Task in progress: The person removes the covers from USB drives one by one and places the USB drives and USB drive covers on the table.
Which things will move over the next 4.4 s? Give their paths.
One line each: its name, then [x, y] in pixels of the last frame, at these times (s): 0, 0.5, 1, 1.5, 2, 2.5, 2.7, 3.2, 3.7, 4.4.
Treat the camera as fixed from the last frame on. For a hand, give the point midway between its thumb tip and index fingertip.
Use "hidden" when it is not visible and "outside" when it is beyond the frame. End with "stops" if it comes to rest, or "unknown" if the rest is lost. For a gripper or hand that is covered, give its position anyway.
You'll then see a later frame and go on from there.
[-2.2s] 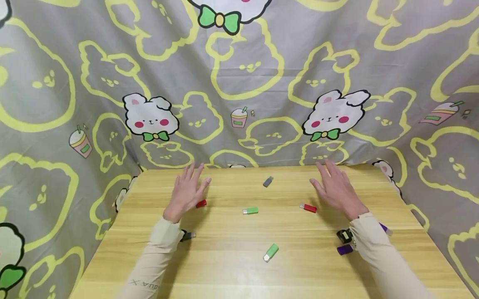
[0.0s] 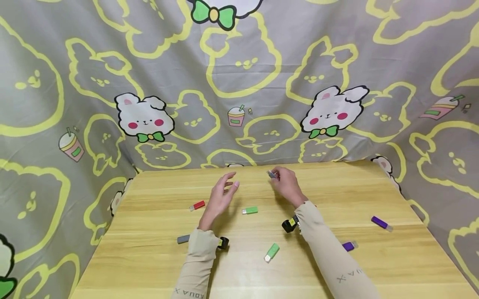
gray USB drive: [272, 175] [272, 177] [268, 182] [257, 188] [255, 190] [255, 190] [255, 190] [262, 188] [266, 182] [262, 177]
left hand: [237, 178] [242, 179] [248, 181] [253, 184] [254, 186] [253, 185] [253, 185] [238, 180] [240, 184] [241, 188]
right hand: [272, 176] [273, 178] [268, 185] [258, 191] [256, 192] [256, 192] [256, 192] [263, 190] [268, 181] [263, 176]

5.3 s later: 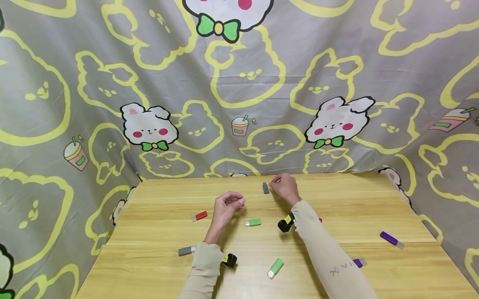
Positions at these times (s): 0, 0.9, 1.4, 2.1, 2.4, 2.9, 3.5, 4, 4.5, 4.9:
clear USB cover: [242, 203] [254, 190] stops
red USB drive: [320, 220] [320, 220] [320, 220] [320, 220] [320, 220] [313, 219] [310, 214] [302, 201] [278, 203] [273, 206]
clear USB cover: hidden [308, 217] [308, 217] [308, 217] [308, 217] [307, 217] [305, 213] [296, 197] [272, 199] [269, 202]
left hand: [244, 200] [255, 189] [258, 190] [251, 187] [249, 193] [253, 198] [257, 199] [259, 198] [268, 201] [270, 201]
right hand: [271, 185] [306, 197] [317, 203] [319, 205] [317, 211] [315, 220] [311, 219] [301, 203] [279, 205] [273, 207]

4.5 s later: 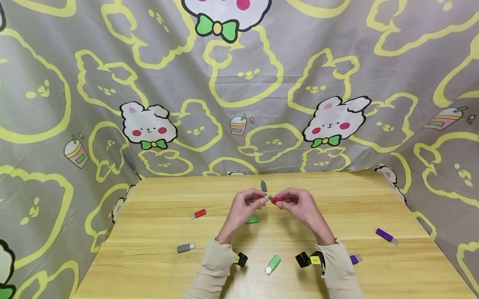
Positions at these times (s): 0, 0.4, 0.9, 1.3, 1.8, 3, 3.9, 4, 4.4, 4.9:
red USB drive: [275, 201] [271, 204] [270, 204] [270, 204] [269, 202] [283, 193] [279, 184] stops
clear USB cover: [269, 197] [266, 199] [266, 200] [265, 200] [264, 199] [249, 193] [250, 197] [250, 197] [251, 197] [253, 195]
left hand: [266, 199] [267, 199] [266, 200] [266, 200] [266, 197] [248, 191] [250, 196] [250, 196] [251, 197] [254, 194]
right hand: [277, 203] [271, 205] [270, 206] [270, 206] [270, 205] [284, 193] [281, 183] [281, 183] [283, 182] [297, 183]

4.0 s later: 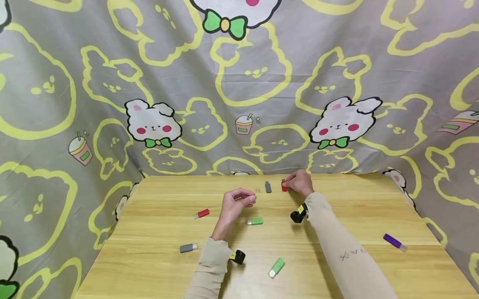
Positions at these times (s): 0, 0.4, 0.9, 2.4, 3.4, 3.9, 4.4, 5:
clear USB cover: [254, 199] [255, 199] [258, 196] [279, 186] stops
purple USB drive: [392, 241] [392, 241] [392, 241] [392, 241] [390, 237] [391, 236] [379, 216] [334, 200]
clear USB cover: [403, 248] [403, 248] [403, 248] [403, 248] hidden hidden hidden [332, 211]
left hand: [255, 197] [255, 198] [259, 195] [282, 186] [258, 195] [255, 199] [260, 201] [269, 204]
right hand: [286, 184] [289, 184] [303, 185] [393, 217] [397, 236] [395, 239] [379, 219] [334, 199]

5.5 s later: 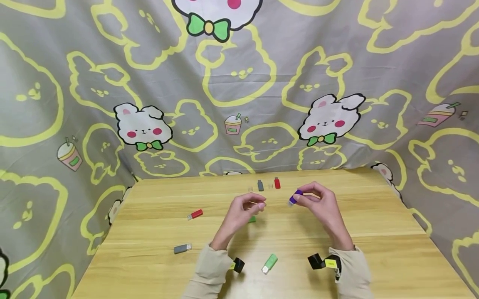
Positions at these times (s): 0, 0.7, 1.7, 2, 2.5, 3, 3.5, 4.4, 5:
purple USB drive: [296, 196] [271, 202] [271, 208] [270, 208] [283, 206] [268, 198] [247, 182] [240, 188] [240, 187]
clear USB cover: [290, 203] [263, 201] [264, 207] [264, 207] [244, 200] [227, 196] [224, 198] stops
left hand: [267, 204] [267, 203] [268, 208] [267, 207] [248, 199] [227, 194] [224, 196] stops
right hand: [298, 194] [276, 201] [272, 209] [272, 209] [283, 207] [269, 199] [247, 180] [241, 185] [244, 184]

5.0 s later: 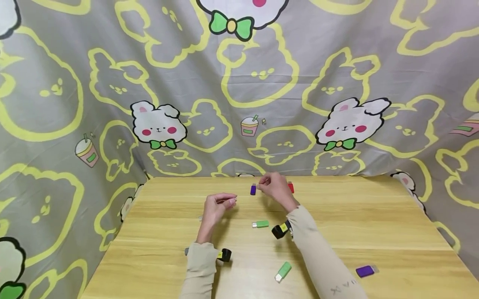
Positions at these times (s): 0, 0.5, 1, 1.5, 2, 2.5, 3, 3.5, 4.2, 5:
clear USB cover: [235, 201] [241, 193] [244, 192] [244, 192] [245, 193] [245, 193] [245, 193] [245, 193] [245, 193] hidden
green USB drive: [261, 224] [261, 224] [261, 224] [261, 224] [261, 224] [261, 224] [260, 224] [259, 224] [263, 218] [263, 208]
left hand: [234, 200] [240, 193] [244, 191] [244, 190] [239, 189] [238, 196] [236, 201] [236, 202] [245, 206] [259, 208]
right hand: [259, 187] [281, 204] [302, 215] [314, 213] [307, 213] [281, 212] [259, 221] [258, 226] [263, 220] [262, 209]

